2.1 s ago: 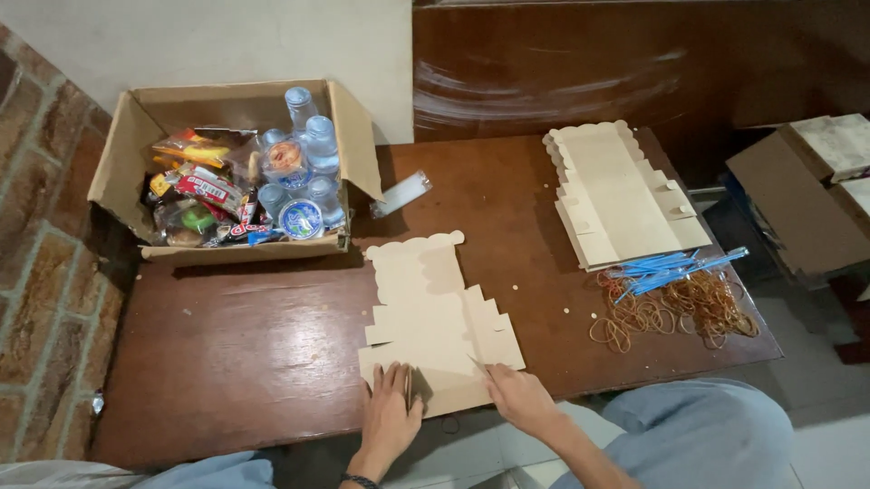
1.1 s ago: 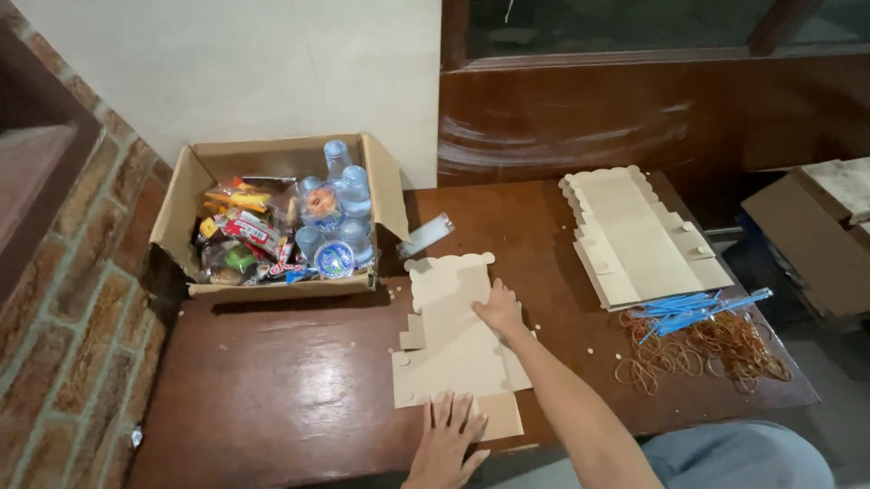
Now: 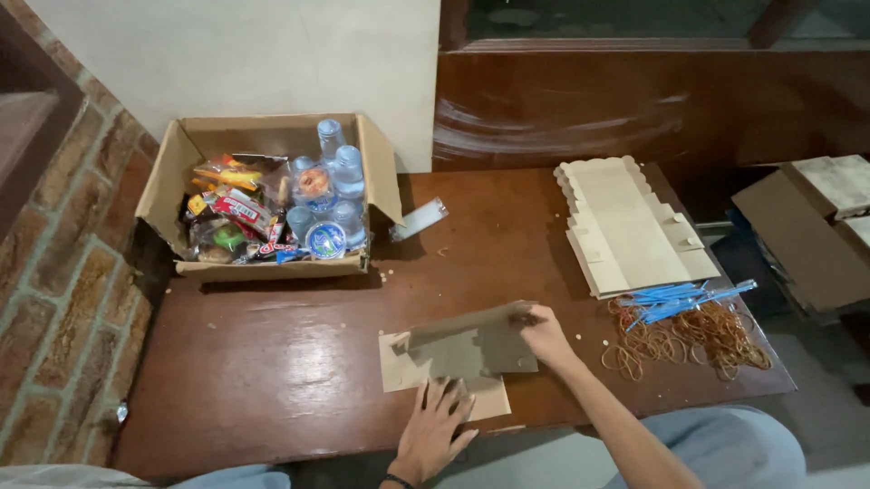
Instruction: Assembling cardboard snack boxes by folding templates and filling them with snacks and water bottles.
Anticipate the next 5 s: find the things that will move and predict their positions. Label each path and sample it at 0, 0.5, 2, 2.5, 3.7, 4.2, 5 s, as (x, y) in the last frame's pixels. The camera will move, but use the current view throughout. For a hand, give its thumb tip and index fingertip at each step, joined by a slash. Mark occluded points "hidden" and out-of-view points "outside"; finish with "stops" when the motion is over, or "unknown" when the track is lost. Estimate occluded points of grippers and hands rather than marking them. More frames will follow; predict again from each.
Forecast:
left hand: (478, 427)/(474, 395) (443, 430)/(467, 422) (472, 434)/(465, 396) (472, 427)/(462, 390) (474, 430)/(467, 398) (474, 431)/(475, 404) (473, 430)/(475, 405)
right hand: (517, 323)/(508, 320) (503, 391)/(492, 371) (429, 352)/(442, 322) (390, 356)/(399, 327) (482, 422)/(446, 385) (500, 305)/(478, 309) (480, 348)/(457, 328)

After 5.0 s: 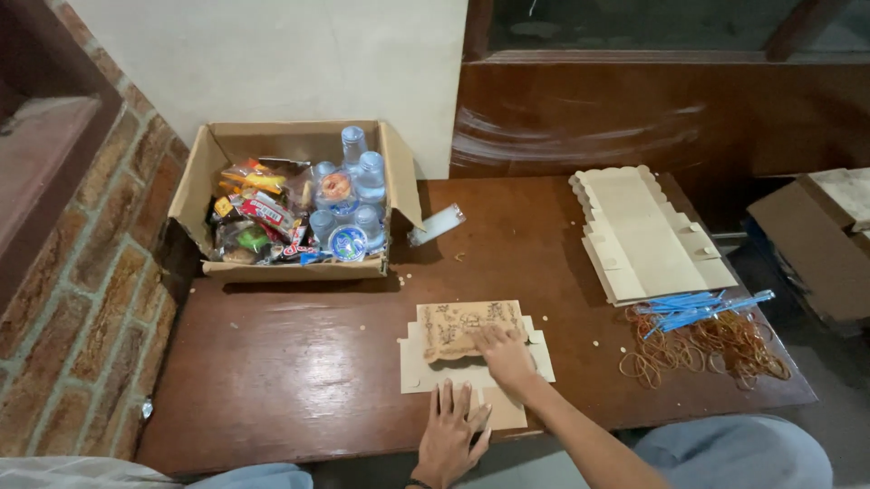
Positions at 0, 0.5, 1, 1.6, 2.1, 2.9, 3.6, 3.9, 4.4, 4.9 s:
scalloped cardboard snack box template: (470, 356) (472, 357) (470, 358) (475, 352) (472, 356) (467, 336) (473, 343) (470, 357) stops
left hand: (491, 435)/(492, 409) (490, 435)/(491, 407) (489, 433)/(489, 409) (486, 434)/(488, 403) (489, 431)/(480, 394) (485, 430)/(488, 404) (473, 424)/(456, 382) (468, 403)/(453, 393) (483, 404)/(470, 370) (506, 457)/(516, 435)
right hand: (496, 353)/(473, 333) (497, 339)/(509, 308) (472, 322)/(484, 297) (414, 330)/(423, 304) (465, 393)/(471, 388) (459, 325)/(467, 298) (514, 457)/(512, 384) (509, 451)/(501, 400) (501, 424)/(504, 407) (525, 391)/(543, 413)

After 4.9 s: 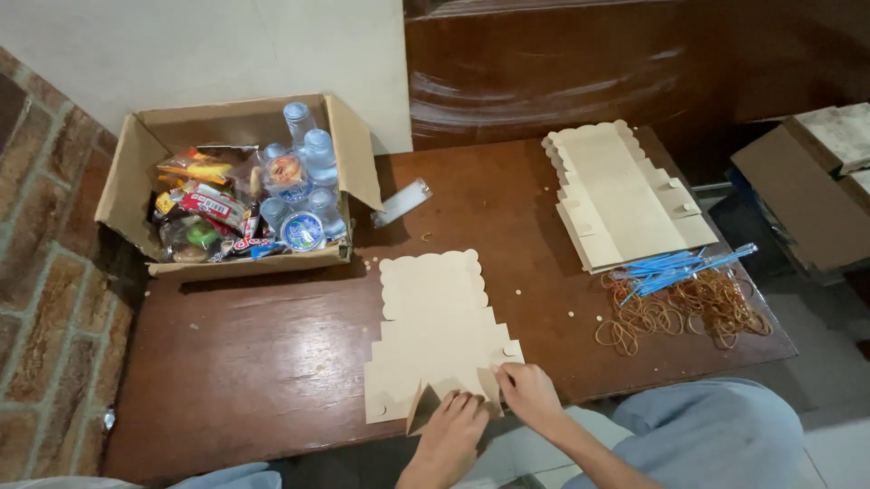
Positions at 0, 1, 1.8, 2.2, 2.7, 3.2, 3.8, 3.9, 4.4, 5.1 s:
scalloped cardboard snack box template: (440, 342) (426, 340) (424, 341) (423, 341) (423, 342) (424, 343) (417, 343) (418, 344) (419, 342) (425, 346)
left hand: (475, 438)/(485, 416) (476, 409)/(470, 399) (474, 403)/(482, 389) (474, 402)/(482, 391) (474, 403)/(481, 389) (474, 405)/(482, 389) (461, 398)/(466, 405) (460, 400)/(464, 406) (471, 397)/(470, 390) (471, 417)/(479, 390)
right hand: (495, 370)/(514, 390) (486, 382)/(498, 400) (483, 384)/(490, 402) (484, 383)/(489, 402) (484, 385)/(495, 401) (484, 385)/(493, 405) (476, 390)/(482, 405) (476, 389)/(484, 405) (477, 391)/(483, 407) (475, 398)/(480, 403)

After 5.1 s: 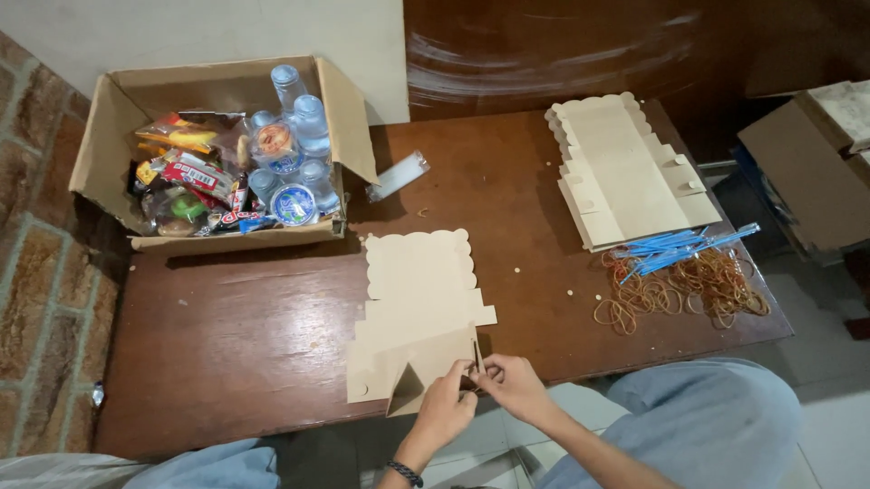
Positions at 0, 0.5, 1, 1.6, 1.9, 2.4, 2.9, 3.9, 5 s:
scalloped cardboard snack box template: (421, 323) (423, 320) (459, 304) (448, 312) (464, 303) stops
left hand: (467, 394)/(476, 367) (469, 386)/(474, 359) (411, 357)/(392, 336) (391, 363)/(370, 364) (414, 361)/(409, 357) (432, 367)/(436, 367) (452, 371)/(443, 361) (457, 368)/(443, 355) (450, 369)/(439, 356)
right hand: (472, 375)/(476, 381) (494, 366)/(492, 342) (519, 338)/(529, 308) (474, 383)/(461, 382) (472, 381)/(465, 373) (458, 393)/(462, 382) (459, 390)/(462, 378) (463, 378)/(462, 377) (462, 379)/(456, 376)

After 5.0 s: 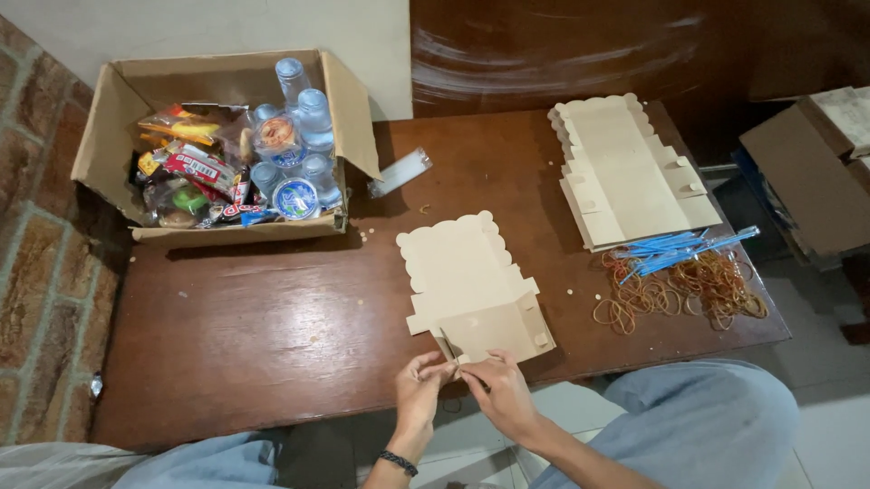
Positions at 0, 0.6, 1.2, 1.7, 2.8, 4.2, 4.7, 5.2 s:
scalloped cardboard snack box template: (470, 300) (460, 307) (452, 317) (448, 323) (447, 324) (435, 340) (438, 341) (441, 356)
left hand: (450, 365)/(440, 352) (435, 362)/(425, 356) (418, 374)/(409, 346) (399, 384)/(401, 358) (421, 328)/(418, 328) (381, 312)/(387, 312) (398, 304)/(393, 304) (397, 320)/(371, 322)
right hand: (463, 375)/(456, 372) (451, 404)/(442, 382) (502, 372)/(523, 382) (499, 376)/(516, 386) (485, 363)/(470, 336) (495, 356)/(483, 327) (489, 356)/(485, 320) (486, 356)/(475, 316)

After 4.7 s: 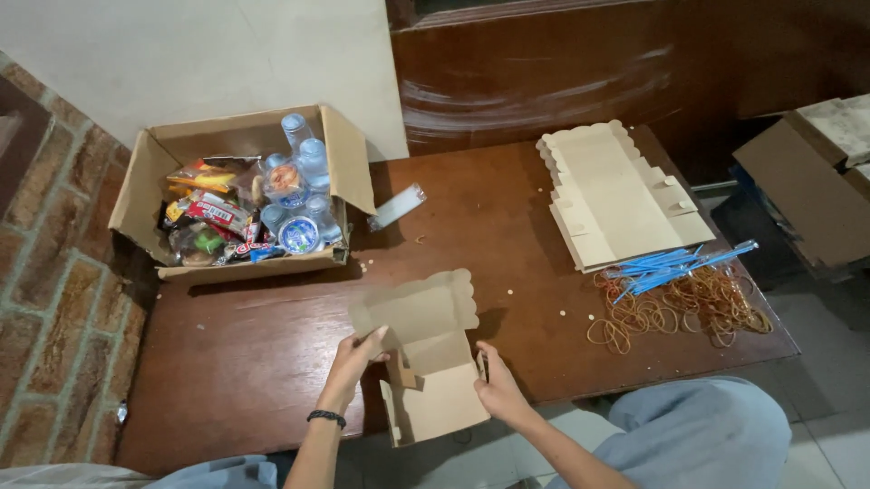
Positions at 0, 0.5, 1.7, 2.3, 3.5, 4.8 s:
left hand: (385, 327)/(385, 329) (390, 345)/(366, 347) (461, 363)/(467, 371) (472, 374)/(475, 380) (473, 374)/(474, 366) (469, 374)/(477, 382)
right hand: (480, 378)/(477, 343) (476, 379)/(465, 339) (480, 372)/(476, 377) (483, 366)/(480, 384) (484, 369)/(483, 384) (479, 372)/(490, 388)

